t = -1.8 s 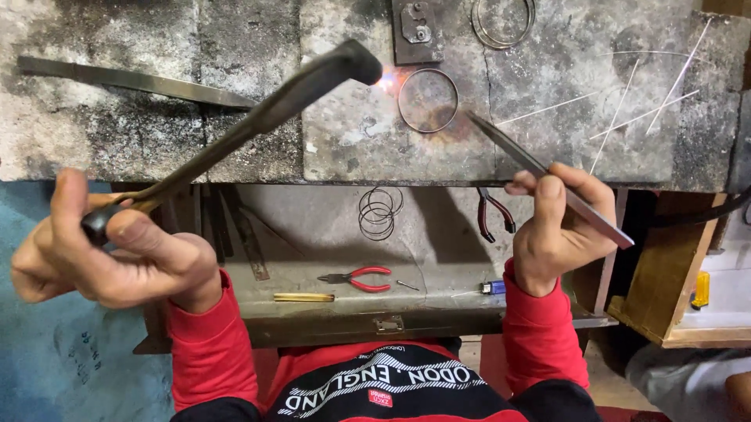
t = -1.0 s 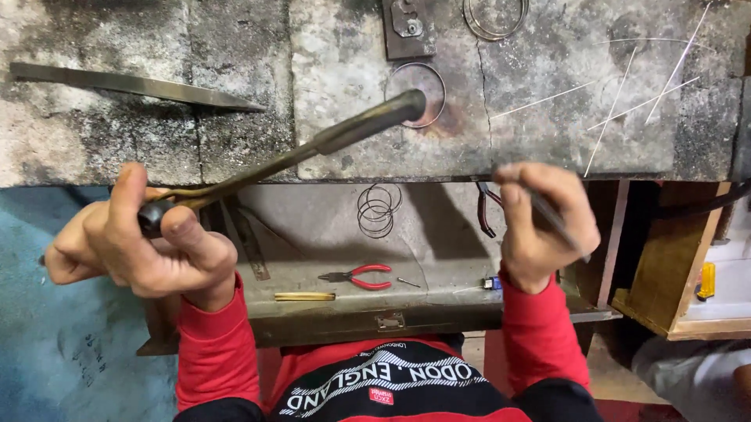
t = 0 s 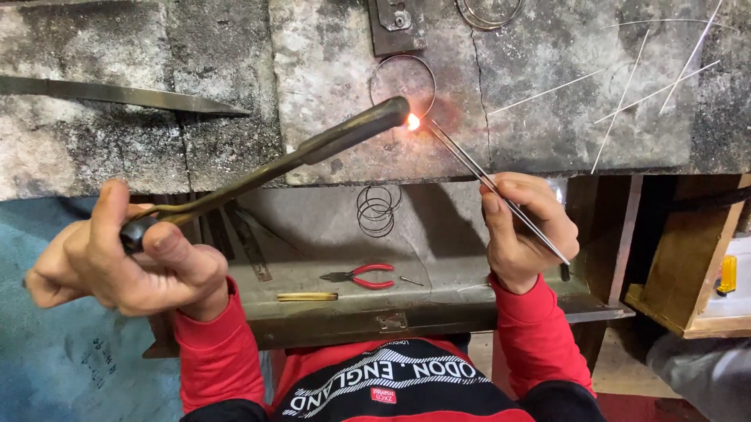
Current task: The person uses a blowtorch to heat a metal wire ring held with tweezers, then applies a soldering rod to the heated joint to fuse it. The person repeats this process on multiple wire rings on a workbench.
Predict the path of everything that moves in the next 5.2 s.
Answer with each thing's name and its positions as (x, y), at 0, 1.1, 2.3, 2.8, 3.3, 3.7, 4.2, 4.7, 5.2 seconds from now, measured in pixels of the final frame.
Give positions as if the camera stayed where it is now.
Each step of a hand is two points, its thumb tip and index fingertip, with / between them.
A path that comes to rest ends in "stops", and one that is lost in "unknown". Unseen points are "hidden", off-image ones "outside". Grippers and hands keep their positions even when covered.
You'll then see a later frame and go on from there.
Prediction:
blowtorch with long dark neck: (261, 176) (220, 180) (242, 183) (209, 164) (239, 183) (205, 162) (258, 172) (285, 152) (278, 163)
left hand: (153, 239)/(115, 186) (108, 252)/(75, 202) (134, 250)/(102, 202) (100, 249)/(58, 196) (129, 246)/(95, 198) (92, 245)/(54, 195) (149, 228)/(120, 183) (173, 213)/(135, 159) (161, 226)/(127, 171)

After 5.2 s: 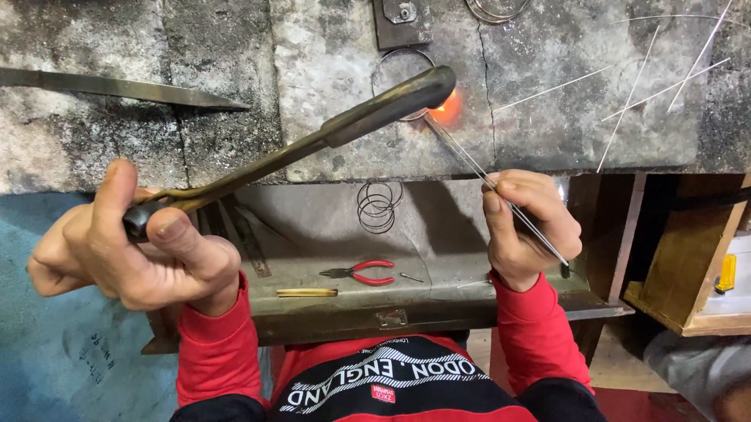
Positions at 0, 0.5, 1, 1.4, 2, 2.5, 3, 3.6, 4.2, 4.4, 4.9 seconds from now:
blowtorch with long dark neck: (279, 159) (269, 166) (282, 129) (285, 145) (263, 160) (233, 169) (122, 131) (115, 137) (121, 132) (118, 134) (111, 141)
long steel tweezers: (498, 190) (498, 191) (498, 191) (498, 191) (498, 191) (498, 191) (522, 134) (512, 196) (498, 223) (498, 226) (460, 271)
metal wire ring: (405, 84) (405, 83) (406, 84) (406, 84) (406, 84) (407, 83) (404, 85) (418, 109) (436, 126) (440, 128) (379, 205)
left hand: (159, 225)/(123, 167) (145, 234)/(110, 174) (169, 202)/(124, 150) (166, 215)/(126, 157) (138, 228)/(105, 173) (111, 235)/(79, 178) (40, 227)/outside (33, 224)/outside stops
right hand: (494, 191)/(504, 190) (494, 191)/(503, 190) (493, 190)/(503, 190) (492, 190)/(502, 190) (493, 190)/(503, 190) (493, 191)/(502, 190) (516, 130)/(530, 119) (506, 188)/(512, 183) (506, 226)/(507, 240) (499, 233)/(502, 244) (457, 269)/(456, 272)

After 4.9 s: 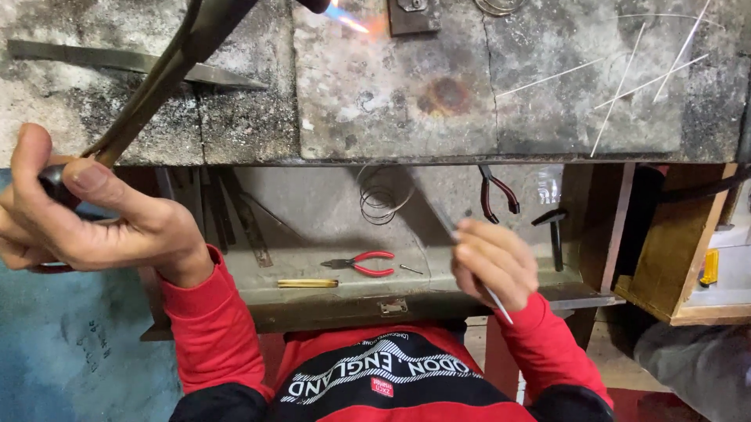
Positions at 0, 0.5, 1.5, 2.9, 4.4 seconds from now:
blowtorch with long dark neck: (147, 101) (152, 100) (166, 99) (289, 93) (280, 106)
long steel tweezers: (464, 249) (440, 228) (507, 230) (519, 129) (501, 177)
left hand: (75, 172)/(39, 130) (77, 172)/(45, 130) (79, 177)/(50, 136) (201, 159)/(167, 112) (188, 169)/(154, 128)
right hand: (460, 248)/(460, 248) (434, 228)/(432, 224) (502, 221)/(491, 222) (509, 122)/(510, 126) (499, 181)/(508, 175)

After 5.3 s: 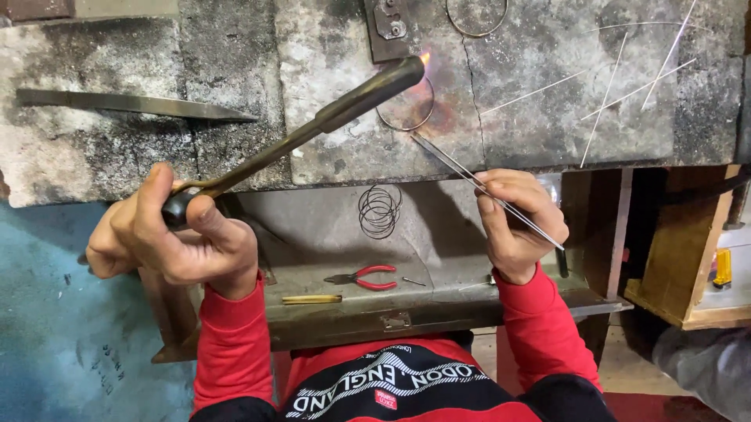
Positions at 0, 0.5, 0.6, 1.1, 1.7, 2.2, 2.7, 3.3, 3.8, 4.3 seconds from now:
blowtorch with long dark neck: (282, 148) (250, 158) (245, 162) (238, 184) (233, 171) (246, 161) (283, 148) (299, 149) (292, 146) (284, 160)
left hand: (195, 210)/(166, 170) (155, 234)/(121, 192) (142, 242)/(111, 200) (125, 251)/(106, 206) (131, 247)/(100, 201) (156, 237)/(116, 194) (205, 215)/(160, 174) (211, 211)/(179, 165) (201, 208)/(174, 161) (189, 216)/(160, 171)

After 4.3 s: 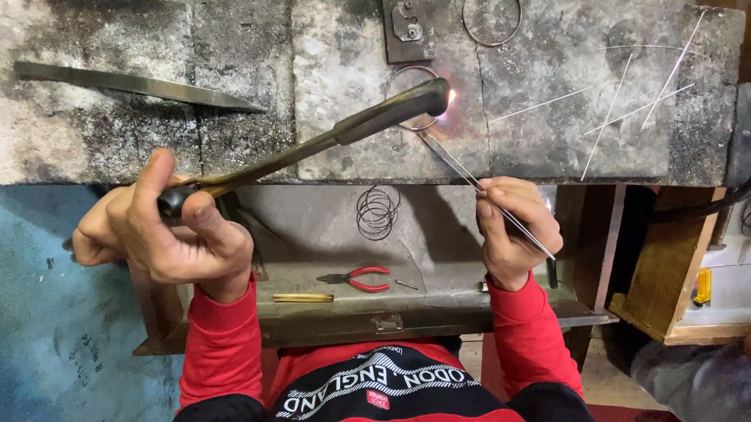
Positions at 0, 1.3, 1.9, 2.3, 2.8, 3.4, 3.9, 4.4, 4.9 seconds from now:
blowtorch with long dark neck: (293, 154) (270, 164) (297, 160) (299, 159) (293, 162) (280, 166) (267, 168) (245, 160) (270, 160)
long steel tweezers: (488, 196) (483, 193) (482, 192) (484, 193) (484, 193) (483, 193) (483, 194) (495, 196) (531, 150)
left hand: (194, 204)/(165, 156) (162, 216)/(129, 167) (195, 216)/(153, 168) (203, 214)/(159, 163) (187, 219)/(151, 166) (170, 224)/(133, 170) (155, 225)/(123, 172) (143, 216)/(107, 168) (163, 209)/(131, 163)
right hand: (486, 200)/(493, 195) (482, 198)/(488, 195) (481, 199)/(489, 194) (482, 200)/(489, 195) (482, 199)/(488, 194) (481, 200)/(486, 195) (483, 198)/(487, 195) (489, 202)/(502, 192) (510, 157)/(527, 146)

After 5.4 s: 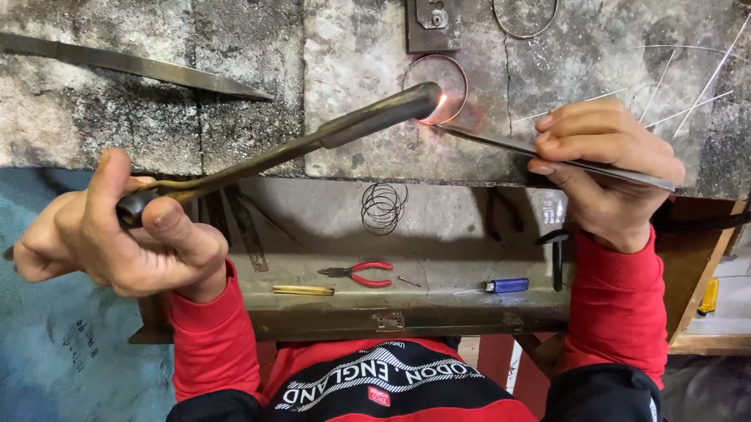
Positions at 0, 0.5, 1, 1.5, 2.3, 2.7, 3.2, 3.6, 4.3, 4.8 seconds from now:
blowtorch with long dark neck: (275, 157) (271, 159) (230, 151) (229, 148) (252, 136) (280, 125) (329, 130) (258, 137) (262, 161) (244, 137)
left hand: (158, 212)/(122, 157) (159, 214)/(121, 160) (119, 217)/(70, 166) (116, 215)/(68, 161) (143, 209)/(96, 152) (172, 197)/(123, 142) (216, 189)/(168, 132) (138, 209)/(82, 156) (126, 221)/(84, 156) (119, 208)/(63, 147)

